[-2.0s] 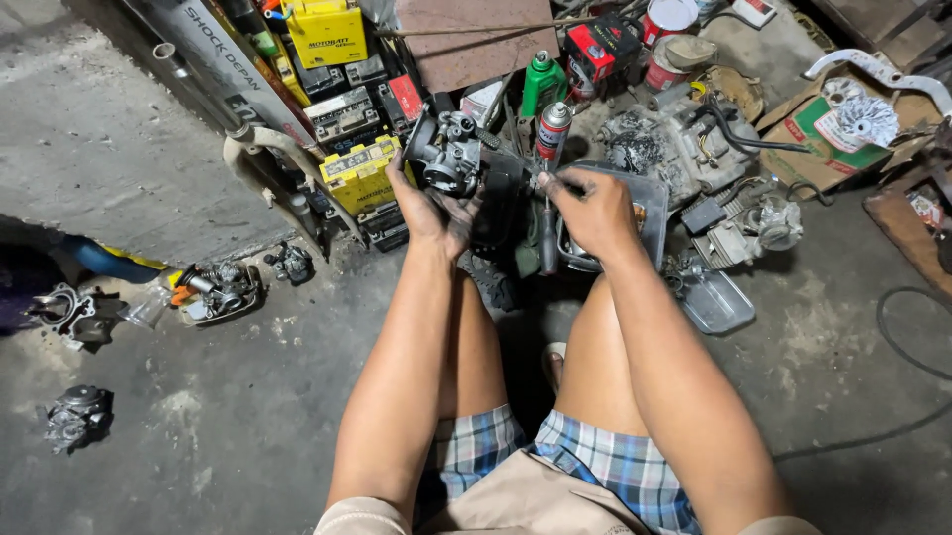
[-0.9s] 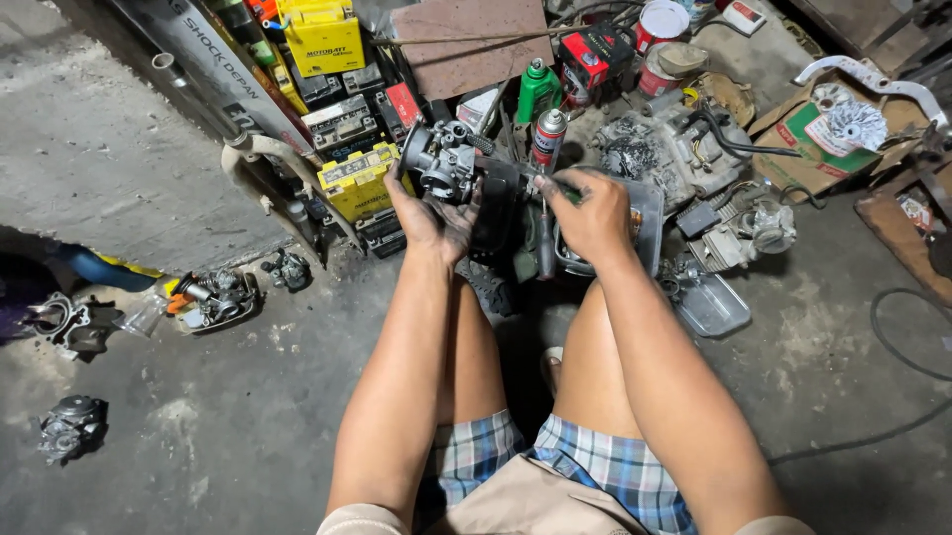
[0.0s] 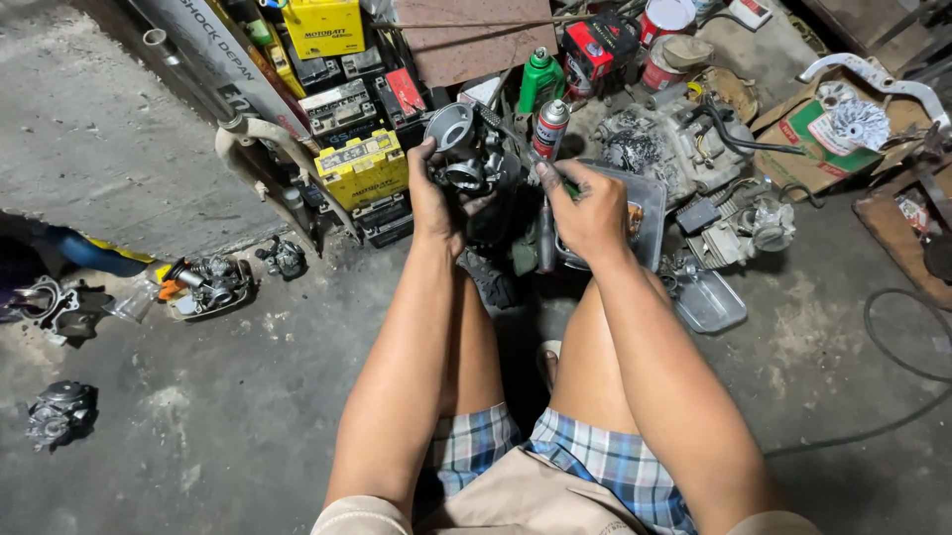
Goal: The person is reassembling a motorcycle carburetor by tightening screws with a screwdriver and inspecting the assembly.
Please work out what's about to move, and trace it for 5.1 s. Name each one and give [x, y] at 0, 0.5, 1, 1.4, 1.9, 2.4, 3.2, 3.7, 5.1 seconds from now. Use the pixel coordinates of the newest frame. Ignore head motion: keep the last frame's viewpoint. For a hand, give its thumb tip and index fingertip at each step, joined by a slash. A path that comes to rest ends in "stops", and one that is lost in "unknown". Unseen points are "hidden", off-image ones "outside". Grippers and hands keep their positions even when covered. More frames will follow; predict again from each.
left hand: [434, 136]/[454, 154] [461, 138]/[459, 143] [444, 136]/[454, 145] [457, 142]/[426, 140] [478, 145]/[431, 134] [444, 130]/[461, 140] [435, 140]/[457, 150] [436, 139]/[449, 147] [400, 125]/[458, 140]
right hand: [545, 164]/[549, 175] [545, 165]/[538, 188] [541, 169]/[541, 187] [544, 179]/[540, 206] [546, 177]/[533, 202] [526, 172]/[523, 195] [530, 178]/[529, 175] [535, 182]/[529, 194] [514, 238]/[520, 229]

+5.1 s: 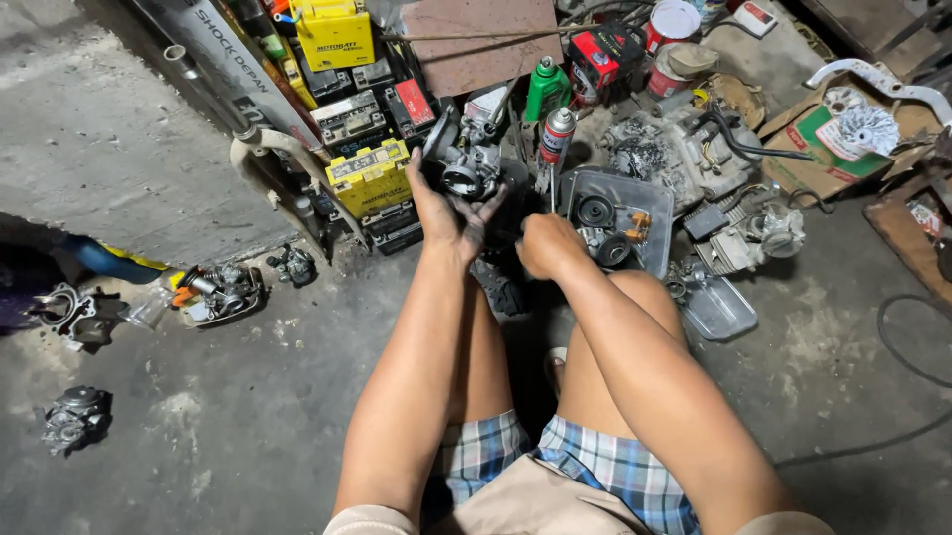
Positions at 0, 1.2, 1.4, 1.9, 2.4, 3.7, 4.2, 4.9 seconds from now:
left hand: [408, 136]/[465, 150] [416, 143]/[454, 156] [420, 143]/[455, 156] [419, 145]/[452, 155] [427, 145]/[459, 157] [430, 145]/[463, 157] [420, 147]/[451, 158] [417, 147]/[451, 158]
right hand: [521, 246]/[527, 236] [531, 195]/[530, 194] [532, 194]/[529, 191] [525, 195]/[525, 194] [529, 192]/[529, 191] [530, 194]/[528, 193] [531, 203]/[531, 200] [531, 204]/[529, 202]

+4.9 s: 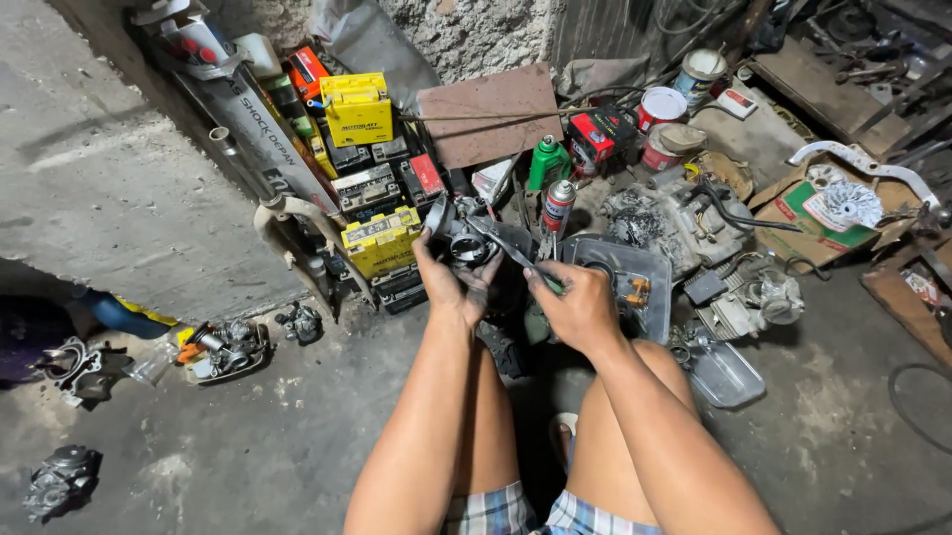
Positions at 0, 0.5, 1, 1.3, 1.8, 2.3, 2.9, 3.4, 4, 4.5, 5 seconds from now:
metal carburetor body: [461, 233] [475, 235] [461, 231] [466, 231] [464, 228] [465, 223] stops
green-handled brush: [516, 253] [521, 245] [526, 255] [545, 236] [531, 244] [535, 241] [540, 245] [537, 240] [543, 237] [536, 238] [540, 247]
left hand: [429, 220]/[459, 229] [444, 220]/[471, 229] [422, 218]/[455, 227] [421, 219]/[463, 227] [420, 218]/[465, 223] [429, 216]/[457, 225] [426, 215]/[454, 223] [427, 213]/[456, 224] [465, 218]/[444, 216] [430, 211]/[461, 217] [435, 212]/[461, 223]
right hand: [534, 274]/[532, 272] [534, 267]/[532, 265] [536, 276]/[538, 271] [558, 256]/[553, 258] [542, 262]/[543, 259] [545, 257]/[544, 256] [555, 263]/[549, 265] [553, 258]/[551, 260] [556, 255]/[549, 279] [550, 258]/[547, 258] [553, 262]/[551, 264]

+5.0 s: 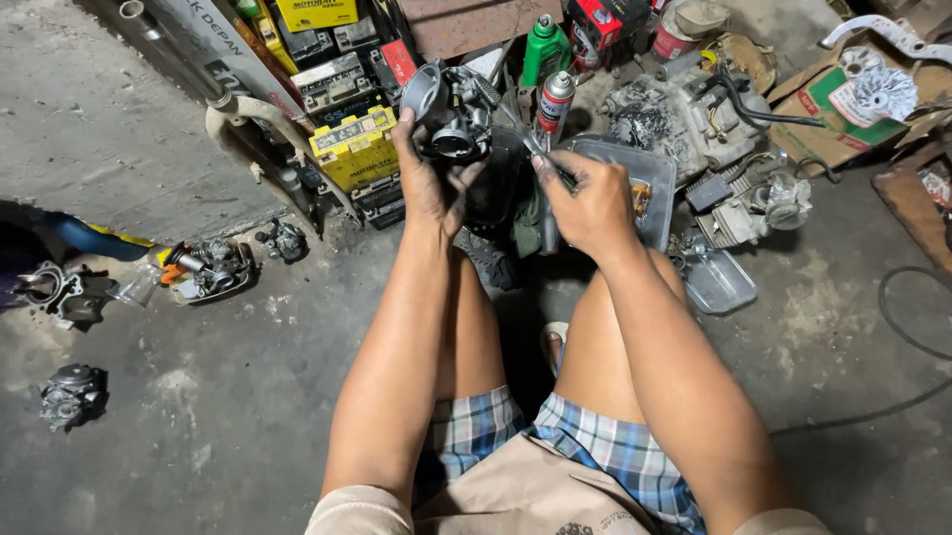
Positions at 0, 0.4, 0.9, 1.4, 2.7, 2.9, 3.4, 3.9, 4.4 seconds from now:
metal carburetor body: [448, 114] [448, 112] [458, 121] [463, 131] [457, 132] [456, 130] [458, 124] [455, 122] [443, 121]
green-handled brush: [531, 144] [530, 142] [551, 141] [563, 137] [557, 136] [553, 136] [529, 175] [520, 208] [575, 123]
left hand: [408, 102]/[441, 117] [409, 102]/[439, 115] [398, 104]/[451, 124] [410, 109]/[463, 116] [404, 112]/[452, 118] [401, 112]/[450, 118] [400, 113]/[464, 122] [402, 111]/[461, 110] [392, 115]/[439, 111]
right hand: [546, 161]/[544, 164] [544, 163]/[541, 164] [570, 153]/[570, 144] [594, 146]/[593, 129] [578, 150]/[579, 142] [572, 148]/[571, 144] [543, 182]/[548, 179] [527, 210]/[539, 206] [596, 142]/[589, 143]

